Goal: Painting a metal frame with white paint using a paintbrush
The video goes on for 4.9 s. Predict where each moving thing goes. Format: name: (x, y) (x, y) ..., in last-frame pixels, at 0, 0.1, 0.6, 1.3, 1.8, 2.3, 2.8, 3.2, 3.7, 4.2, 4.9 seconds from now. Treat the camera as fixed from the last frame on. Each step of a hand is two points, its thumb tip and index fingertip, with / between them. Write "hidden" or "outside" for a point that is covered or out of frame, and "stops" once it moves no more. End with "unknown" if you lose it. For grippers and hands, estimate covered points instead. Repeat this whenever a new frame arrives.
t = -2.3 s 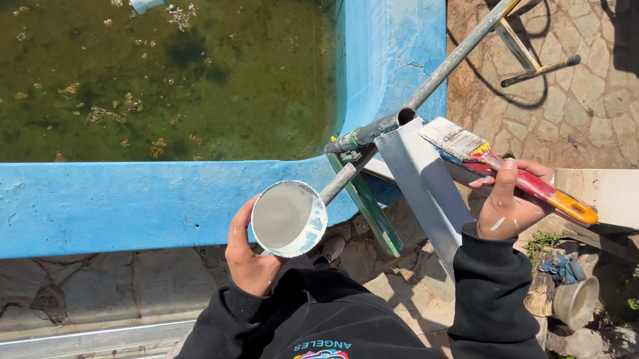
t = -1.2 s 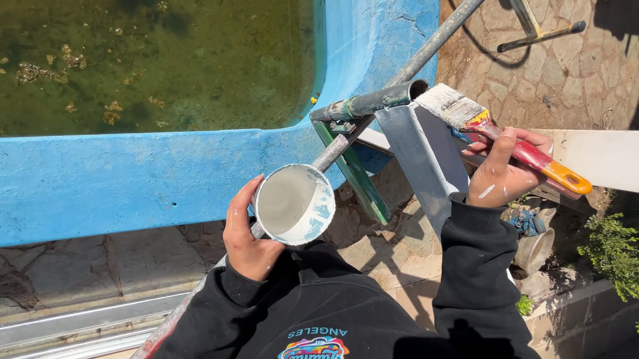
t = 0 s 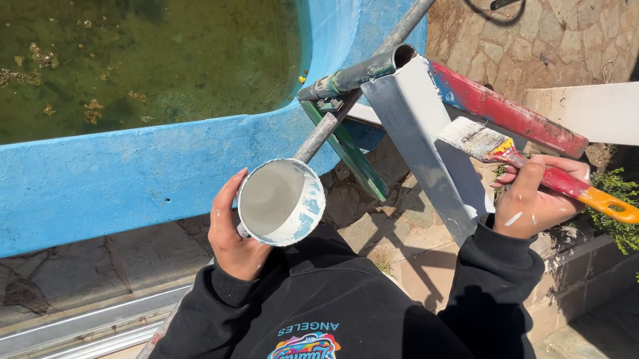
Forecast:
paintbrush with red and orange handle: (524, 165) (519, 136) (529, 159) (531, 169) (553, 253) (596, 240) (506, 181) (555, 238) (558, 226) (565, 256) (488, 301)
paint-stained cup of white paint: (282, 202) (285, 203) (287, 208) (287, 209) (301, 211) (316, 218) (336, 218) (340, 212) (341, 212) (333, 214) (385, 220)
left hand: (279, 210)/(239, 180) (281, 210)/(243, 179) (282, 214)/(249, 181) (285, 214)/(248, 180) (297, 220)/(266, 181) (312, 225)/(286, 185) (336, 231)/(308, 185) (340, 221)/(315, 178) (342, 225)/(316, 180) (333, 225)/(307, 182) (377, 229)/(368, 191)
right hand: (542, 159)/(540, 164) (536, 130)/(538, 138) (548, 153)/(547, 161) (545, 161)/(546, 170) (561, 251)/(562, 253) (628, 253)/(600, 247) (525, 179)/(516, 178) (573, 235)/(572, 236) (576, 225)/(563, 223) (578, 254)/(568, 249) (481, 284)/(466, 275)

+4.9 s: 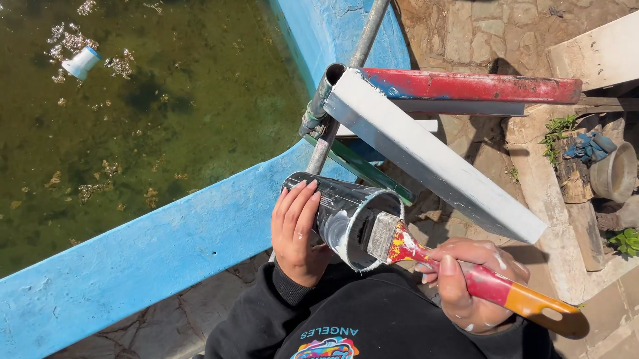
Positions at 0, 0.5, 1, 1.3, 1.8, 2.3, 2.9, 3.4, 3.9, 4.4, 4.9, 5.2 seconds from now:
paintbrush with red and orange handle: (459, 272) (432, 258) (442, 257) (476, 270) (477, 266) (535, 246) (529, 224) (513, 202) (505, 181) (584, 249) (575, 253) (567, 224)
paint-stained cup of white paint: (341, 217) (350, 221) (364, 226) (369, 220) (391, 223) (410, 215) (367, 203) (356, 205) (344, 206) (349, 204) (354, 217) (363, 219)
left hand: (336, 227)/(318, 196) (340, 238)/(323, 204) (348, 231)/(326, 196) (362, 230)/(334, 193) (389, 237)/(363, 199) (405, 237)/(387, 191) (369, 226)/(335, 184) (358, 225)/(323, 185) (352, 229)/(313, 188) (355, 229)/(316, 186) (359, 240)/(325, 198) (370, 240)/(336, 199)
right hand: (446, 256)/(435, 252) (408, 239)/(408, 238) (431, 242)/(425, 242) (481, 256)/(466, 257) (476, 253)/(463, 253) (578, 253)/(554, 242) (549, 222)/(538, 225) (532, 196)/(521, 198) (523, 174)/(511, 177) (603, 244)/(595, 246) (592, 250)/(583, 253) (581, 215)/(570, 219)

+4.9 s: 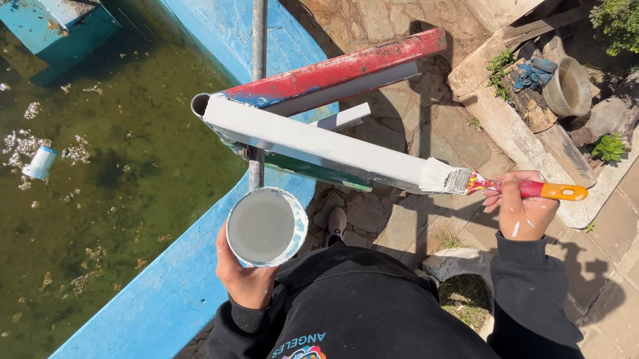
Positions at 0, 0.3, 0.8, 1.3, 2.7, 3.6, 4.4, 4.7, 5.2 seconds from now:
paintbrush with red and orange handle: (497, 185) (469, 164) (545, 198) (542, 182) (476, 151) (540, 171) (463, 184) (517, 208) (498, 204)
paint-stained cup of white paint: (267, 227) (273, 226) (271, 225) (269, 222) (276, 226) (272, 229) (282, 224) (274, 227) (286, 222)
left hand: (280, 246)/(230, 220) (288, 244)/(238, 218) (289, 243)/(237, 216) (291, 241)/(238, 212) (299, 246)/(250, 218) (288, 245)/(242, 219) (295, 242)/(249, 214) (288, 243)/(241, 217) (298, 238)/(255, 209)
right hand: (509, 178)/(504, 183) (476, 151)/(470, 157) (553, 193)/(552, 196) (529, 187)/(557, 190) (478, 136)/(476, 151) (544, 153)/(538, 169) (461, 173)/(463, 180) (521, 195)/(520, 203) (502, 192)/(503, 201)

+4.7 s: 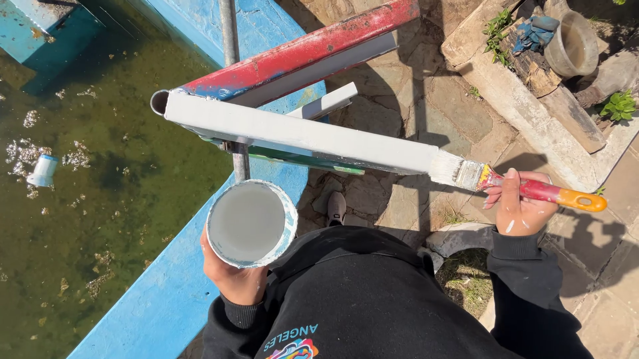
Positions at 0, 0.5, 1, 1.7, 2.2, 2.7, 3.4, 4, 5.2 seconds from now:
paintbrush with red and orange handle: (509, 183) (489, 181) (499, 161) (446, 211) (347, 227) (410, 202) (444, 163) (370, 196) (494, 218)
paint-stained cup of white paint: (252, 223) (262, 218) (274, 216) (287, 220) (278, 220) (292, 208) (299, 162) (257, 186) (244, 192)
left hand: (267, 239)/(216, 217) (277, 233)/(228, 208) (283, 233)/(231, 207) (276, 225)/(247, 206) (263, 223)/(246, 207) (282, 208)/(246, 191) (300, 196)/(260, 160) (278, 211)/(219, 189) (266, 216)/(207, 188)
right hand: (512, 170)/(512, 178) (492, 169)/(493, 178) (503, 146)/(503, 156) (453, 189)/(463, 196) (317, 212)/(331, 218) (394, 182)/(399, 199) (454, 155)/(463, 161) (366, 196)/(373, 196) (495, 208)/(500, 211)

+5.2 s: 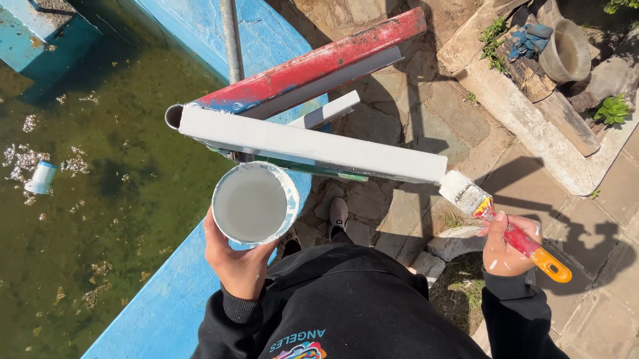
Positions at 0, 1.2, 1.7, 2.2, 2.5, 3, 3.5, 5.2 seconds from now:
paintbrush with red and orange handle: (501, 224) (351, 149) (347, 137) (444, 150) (265, 106) (402, 141) (255, 113) (482, 251)
paint-stained cup of white paint: (256, 203) (200, 250) (188, 253) (181, 241) (179, 249) (166, 251) (184, 253) (213, 233)
left hand: (278, 228)/(219, 200) (225, 264)/(159, 253) (213, 269)/(148, 259) (204, 256)/(140, 247) (202, 262)/(137, 255) (189, 264)/(126, 261) (205, 266)/(141, 258) (202, 243)/(165, 219)
right hand: (502, 215)/(506, 217) (347, 140)/(355, 145) (342, 127)/(353, 130) (441, 134)/(453, 143) (255, 92)/(268, 100) (392, 122)/(399, 131) (251, 100)/(266, 108) (507, 292)/(464, 280)

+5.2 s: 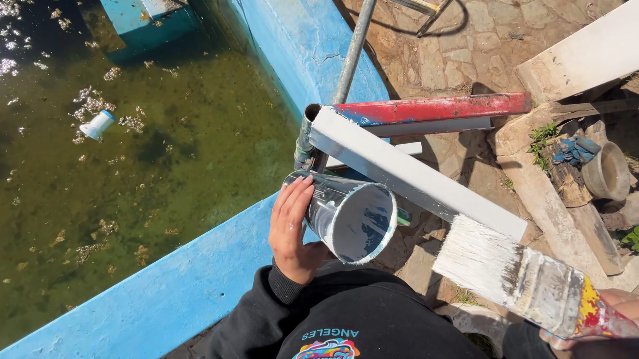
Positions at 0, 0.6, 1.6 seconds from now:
paintbrush with red and orange handle: (584, 307) (407, 260) (455, 220)
left hand: (329, 220)/(310, 190) (325, 225)/(313, 198) (347, 233)/(313, 194)
right hand: (618, 348)/(550, 333) (377, 251)/(385, 242) (486, 204)/(458, 219)

